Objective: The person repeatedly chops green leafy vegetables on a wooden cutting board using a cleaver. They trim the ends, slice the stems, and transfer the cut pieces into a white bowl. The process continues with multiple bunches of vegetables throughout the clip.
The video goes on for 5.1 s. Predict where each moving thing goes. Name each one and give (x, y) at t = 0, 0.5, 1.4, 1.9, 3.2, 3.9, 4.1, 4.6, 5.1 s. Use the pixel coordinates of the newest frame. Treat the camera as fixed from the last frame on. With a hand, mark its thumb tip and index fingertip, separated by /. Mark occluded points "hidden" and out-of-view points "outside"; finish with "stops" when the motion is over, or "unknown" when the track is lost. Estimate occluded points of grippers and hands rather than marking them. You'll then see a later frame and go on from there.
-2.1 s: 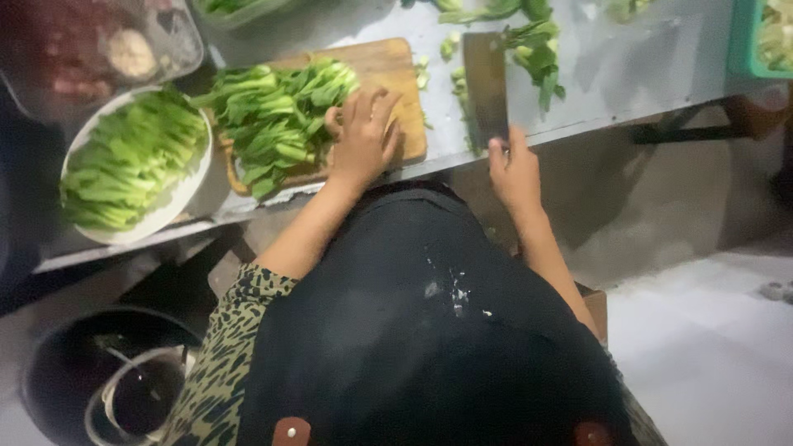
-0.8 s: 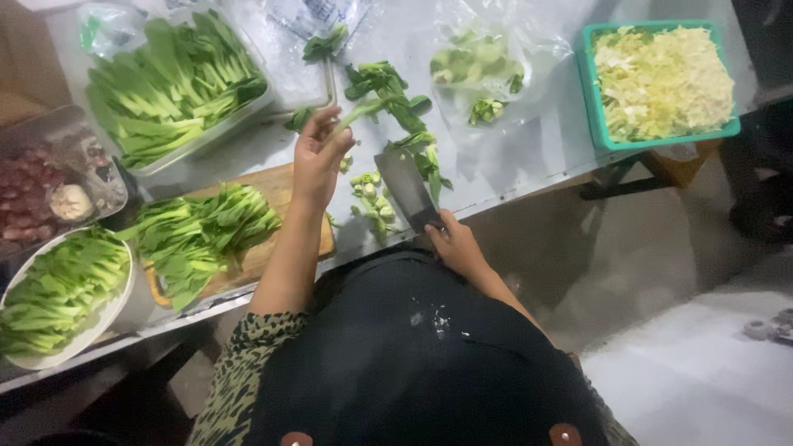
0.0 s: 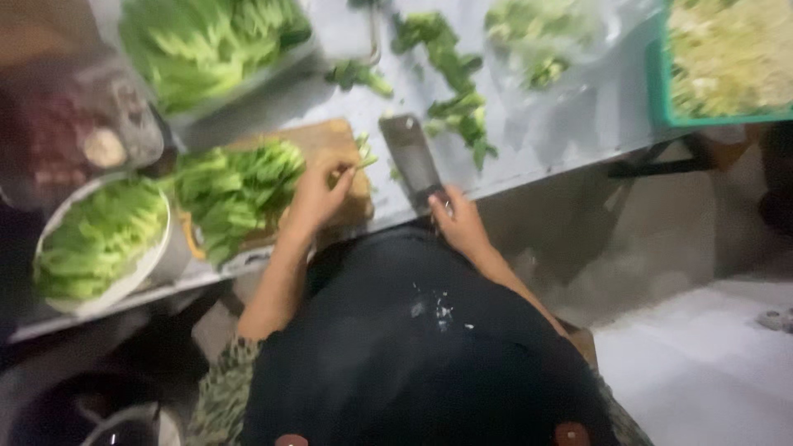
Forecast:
steel cleaver: (414, 159) (376, 144) (433, 127) (409, 135) (401, 155) (401, 154) (398, 155) (393, 155) (384, 150)
small bok choy sprig: (358, 77) hidden hidden hidden (330, 141) (354, 162) (359, 164) (363, 171) (358, 165)
left hand: (350, 174)/(348, 166) (370, 170)/(360, 165) (361, 179)/(357, 162) (382, 179)/(377, 168) (338, 138)/(332, 124) (353, 171)/(348, 156) (359, 175)/(357, 157) (365, 181)/(360, 166) (365, 174)/(363, 164)
right hand: (433, 198)/(439, 189) (407, 186)/(413, 177) (439, 169)/(448, 153) (422, 172)/(430, 156) (425, 190)/(429, 176) (423, 192)/(424, 182) (421, 193)/(424, 183) (409, 197)/(416, 186) (400, 194)/(409, 187)

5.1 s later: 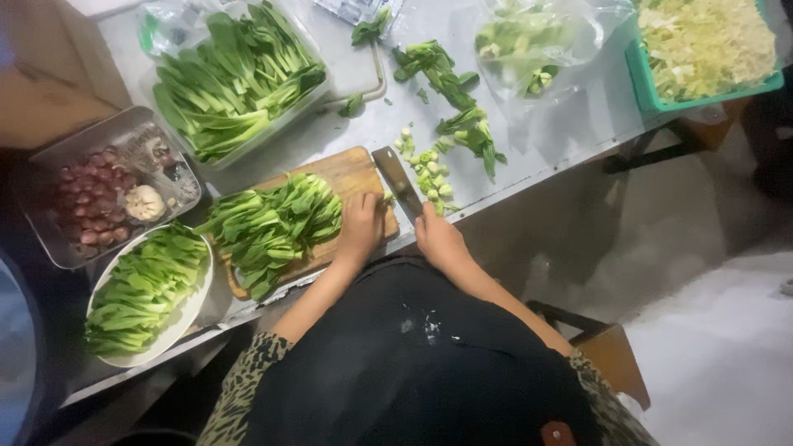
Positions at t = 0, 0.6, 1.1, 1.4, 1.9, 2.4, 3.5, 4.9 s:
steel cleaver: (398, 183) (386, 177) (385, 175) (381, 175) (367, 166) (430, 178) (529, 163) (422, 162)
leafy bok choy sprig: (481, 140) (481, 140) (481, 140) (481, 140) (481, 140) (481, 140) (490, 150) (379, 186)
left hand: (384, 207)/(380, 198) (383, 207)/(379, 203) (386, 205)/(381, 196) (386, 205)/(381, 197) (385, 205)/(384, 194) (377, 212)/(373, 198) (456, 164)/(463, 151) (382, 189)/(374, 185)
right hand: (418, 222)/(425, 214) (412, 220)/(416, 203) (411, 216)/(413, 199) (409, 218)/(412, 205) (399, 201)/(398, 188) (447, 213)/(454, 196) (521, 207)/(523, 197) (448, 194)/(447, 179)

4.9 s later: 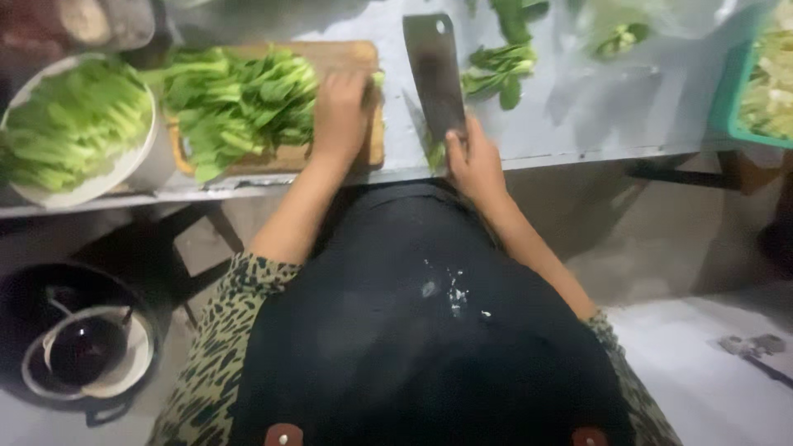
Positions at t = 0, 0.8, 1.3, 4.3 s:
steel cleaver: (436, 79) (374, 33) (438, 63) (564, 145)
left hand: (375, 94)/(366, 83) (379, 93)/(382, 83) (379, 110)/(386, 94) (503, 19)/(480, 6)
right hand: (451, 133)/(457, 114) (399, 102)/(407, 79) (440, 117)/(452, 107) (555, 198)/(557, 187)

